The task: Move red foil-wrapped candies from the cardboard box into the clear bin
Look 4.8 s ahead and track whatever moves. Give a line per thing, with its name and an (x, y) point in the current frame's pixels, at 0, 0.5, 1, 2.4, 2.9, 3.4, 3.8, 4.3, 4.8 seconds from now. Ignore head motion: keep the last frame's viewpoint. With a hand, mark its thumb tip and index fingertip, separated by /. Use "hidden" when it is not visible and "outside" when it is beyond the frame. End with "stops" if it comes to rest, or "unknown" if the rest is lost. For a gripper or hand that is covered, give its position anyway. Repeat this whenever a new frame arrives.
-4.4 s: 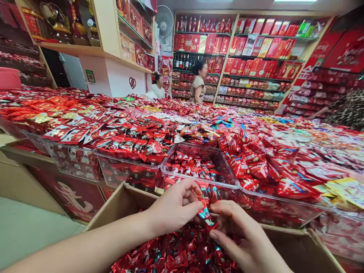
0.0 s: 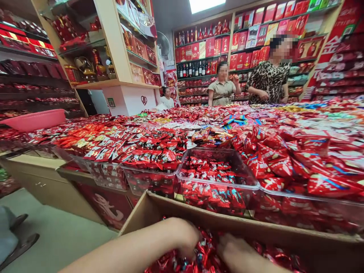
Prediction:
handful of red foil-wrapped candies: hidden (221, 222) (220, 209) (220, 220) (227, 254) (219, 247) (218, 241) (217, 223) (230, 231)
left hand: (195, 265)/(201, 245) (233, 251)/(242, 216) (236, 225)/(236, 197) (231, 246)/(242, 234) outside/(245, 261) outside/(238, 250) outside/(234, 243) (235, 256)/(238, 211) (237, 255)/(234, 199)
right hand: (229, 259)/(222, 260) (224, 224)/(216, 214) (228, 204)/(222, 199) (238, 242)/(231, 245) (225, 165)/(228, 171) (232, 175)/(232, 176) (229, 178)/(233, 179) (227, 210)/(225, 212) (238, 227)/(244, 229)

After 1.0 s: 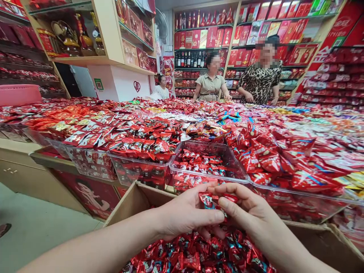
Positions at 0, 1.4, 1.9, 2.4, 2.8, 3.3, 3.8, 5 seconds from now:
handful of red foil-wrapped candies: (212, 202) (211, 213) (215, 245) (207, 238) (206, 233) (208, 216) (220, 223) (212, 246)
left hand: (227, 218)/(228, 191) (221, 239)/(233, 226) outside/(230, 251) outside/(224, 241) (213, 270)/(222, 234) (225, 248)/(229, 204) (226, 246)/(225, 193) (221, 270)/(226, 250)
right hand: (220, 198)/(215, 193) (227, 234)/(220, 236) (218, 160)/(220, 165) (223, 170)/(222, 171) (220, 173)/(223, 174) (220, 203)/(217, 206) (228, 219)/(234, 222) (216, 173)/(219, 169)

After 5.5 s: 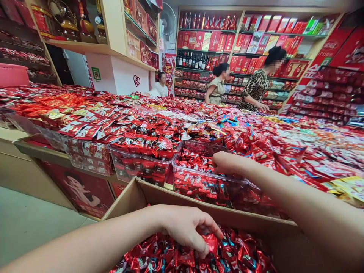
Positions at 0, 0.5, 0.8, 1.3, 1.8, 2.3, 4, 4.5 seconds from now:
handful of red foil-wrapped candies: (209, 241) (225, 220) (232, 216) (223, 230) hidden hidden hidden hidden
left hand: (215, 261)/(226, 241) (227, 239)/(227, 200) (231, 214)/(230, 209) (224, 234)/(224, 210) (217, 271)/(223, 250) outside/(208, 257) (203, 269)/(205, 255) (231, 234)/(242, 223)
right hand: (217, 170)/(217, 170) (234, 226)/(232, 229) (249, 224)/(241, 226) (232, 246)/(238, 249) (243, 181)/(242, 172) (217, 179)/(216, 177) outside (231, 255)/(217, 220)

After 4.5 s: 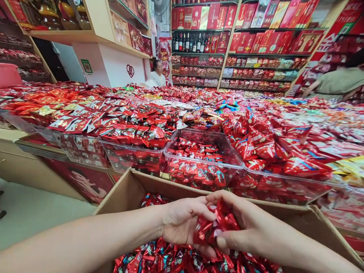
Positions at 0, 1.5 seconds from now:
handful of red foil-wrapped candies: (216, 224) (214, 209)
left hand: (220, 220)/(233, 209) (220, 210)/(217, 192)
right hand: (219, 239)/(207, 207) (220, 214)/(228, 212)

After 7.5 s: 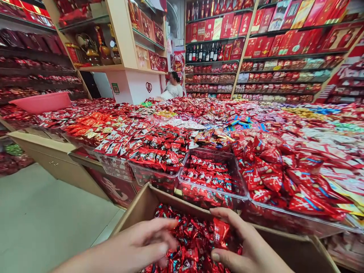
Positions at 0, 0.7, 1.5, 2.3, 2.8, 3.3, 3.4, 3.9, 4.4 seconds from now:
red foil-wrapped candy: (221, 232) (218, 214) (217, 204) hidden hidden hidden hidden hidden hidden
red foil-wrapped candy: hidden hidden hidden (187, 206) (186, 204) (186, 196) (186, 190) (189, 190) (194, 191)
left hand: (177, 242)/(182, 216) (212, 211)/(216, 203) (202, 220)/(207, 214) (187, 211)/(192, 200) (191, 209)/(193, 198) (192, 204)/(189, 182) (194, 201)/(189, 181) (190, 198)/(193, 187) (186, 191)/(190, 187)
right hand: (215, 247)/(211, 212) (215, 214)/(218, 190) (224, 196)/(222, 196) (192, 165)/(193, 165) (190, 162)/(188, 162) unknown

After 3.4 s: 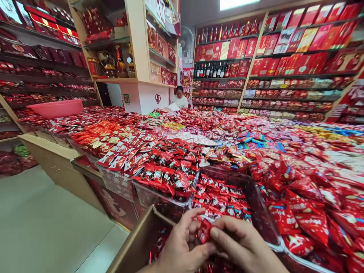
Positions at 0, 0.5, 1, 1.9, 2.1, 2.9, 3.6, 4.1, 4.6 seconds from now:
red foil-wrapped candy: (204, 231) (209, 232) (215, 233) hidden hidden hidden hidden hidden hidden
left hand: (216, 251)/(206, 214) (211, 245)/(213, 226) (205, 234)/(209, 225) (214, 244)/(210, 239) (213, 242)/(209, 240) (203, 229)/(204, 222) (209, 242)/(210, 240) (208, 254)/(215, 256) (207, 259)/(217, 259)
right hand: (211, 232)/(210, 246) (218, 231)/(216, 236) (222, 236)/(220, 228) (224, 205)/(221, 206) (214, 194)/(215, 197) (207, 185)/(212, 190) (216, 187)/(212, 188) (214, 185)/(212, 187) (208, 190)/(211, 191)

